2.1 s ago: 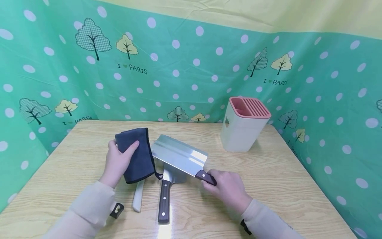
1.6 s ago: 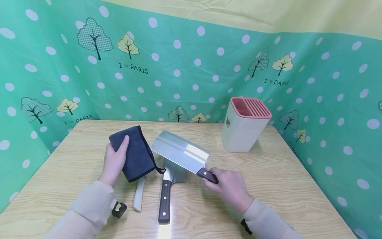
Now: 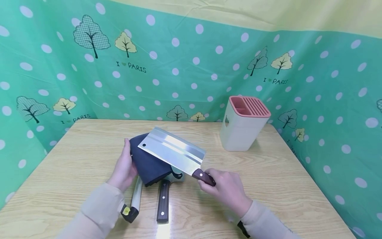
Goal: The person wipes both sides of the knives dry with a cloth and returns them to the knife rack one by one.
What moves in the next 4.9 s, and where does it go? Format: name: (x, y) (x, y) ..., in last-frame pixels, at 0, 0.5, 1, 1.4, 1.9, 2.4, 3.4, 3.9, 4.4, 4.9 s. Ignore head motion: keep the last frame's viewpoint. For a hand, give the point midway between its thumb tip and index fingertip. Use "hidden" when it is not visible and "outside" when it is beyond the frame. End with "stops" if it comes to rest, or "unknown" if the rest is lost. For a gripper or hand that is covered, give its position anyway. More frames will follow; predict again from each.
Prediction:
steel cleaver with brown wooden handle: (175, 152) (176, 152) (177, 152) (175, 152) (172, 154) (170, 155) (167, 154) (166, 153) (164, 154) (162, 155)
dark folded cloth: (149, 163) (152, 164) (156, 164) (158, 166) (161, 170) (163, 173) (169, 178) (170, 180) (173, 183) (174, 186)
left hand: (129, 138) (135, 139) (147, 154) (149, 156) (152, 161) (155, 164) (160, 170) (161, 171) (160, 178) (163, 181)
right hand: (201, 180) (201, 181) (202, 181) (200, 182) (197, 184) (194, 184) (190, 183) (188, 180) (187, 182) (188, 185)

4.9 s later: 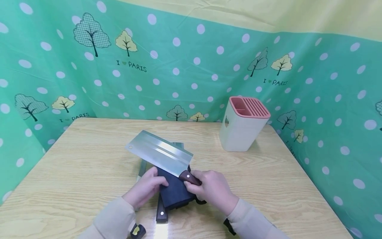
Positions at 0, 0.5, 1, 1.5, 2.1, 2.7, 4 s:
dark folded cloth: (174, 186) (176, 189) (177, 191) (180, 193) (181, 192) (180, 191) (172, 185)
left hand: (163, 181) (165, 185) (166, 188) (170, 191) (172, 187) (170, 183) (162, 176)

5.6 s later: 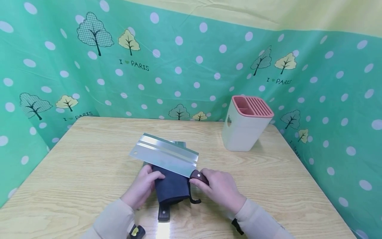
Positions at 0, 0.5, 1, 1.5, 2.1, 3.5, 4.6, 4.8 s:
steel cleaver with brown wooden handle: (168, 157) (169, 157) (171, 158) (172, 159) stops
dark folded cloth: (171, 179) (170, 179) (168, 177) (166, 176) (161, 174) (153, 172) (160, 176) (161, 176)
left hand: (160, 170) (159, 170) (156, 168) (154, 167) (151, 165) (143, 163) (151, 169) (152, 169)
right hand: (196, 184) (198, 185) (199, 185) (201, 185) (202, 185) stops

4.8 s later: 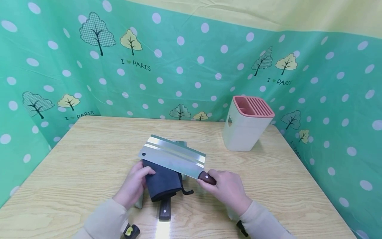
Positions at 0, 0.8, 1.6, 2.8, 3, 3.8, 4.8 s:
steel cleaver with brown wooden handle: (175, 158) (173, 158) (170, 157) (167, 157) (167, 157) (179, 146) (195, 131)
dark folded cloth: (162, 175) (166, 177) (171, 178) (174, 181) (174, 181) (169, 176) (167, 175)
left hand: (153, 168) (157, 170) (161, 173) (164, 176) (164, 174) (160, 170) (158, 169)
right hand: (204, 185) (201, 185) (198, 185) (193, 184) (193, 184) (198, 175) (205, 160)

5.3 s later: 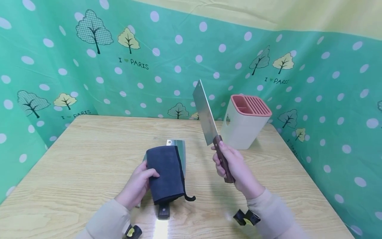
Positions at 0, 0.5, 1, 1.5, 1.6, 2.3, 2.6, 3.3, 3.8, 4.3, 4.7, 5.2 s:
steel cleaver with brown wooden handle: (207, 118) (224, 105) (249, 91) (264, 94) (265, 94) (266, 99) (265, 100) (268, 105) stops
right hand: (215, 146) (233, 128) (260, 111) (277, 106) (278, 106) (279, 112) (278, 114) (282, 116) (287, 117) (292, 117) (294, 116) (297, 109)

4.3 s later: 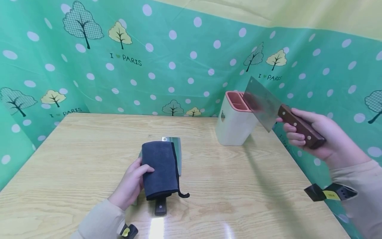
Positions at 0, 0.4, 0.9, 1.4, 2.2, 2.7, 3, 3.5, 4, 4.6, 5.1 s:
steel cleaver with brown wooden handle: (266, 106) (266, 105) (265, 104) (264, 101) (265, 89) (264, 86) (263, 86) (259, 88) (255, 91) (250, 87) (248, 89)
right hand: (286, 114) (288, 113) (291, 106) (291, 92) (304, 50) (298, 40) (292, 39) (280, 44) (272, 50) (255, 68) (251, 76)

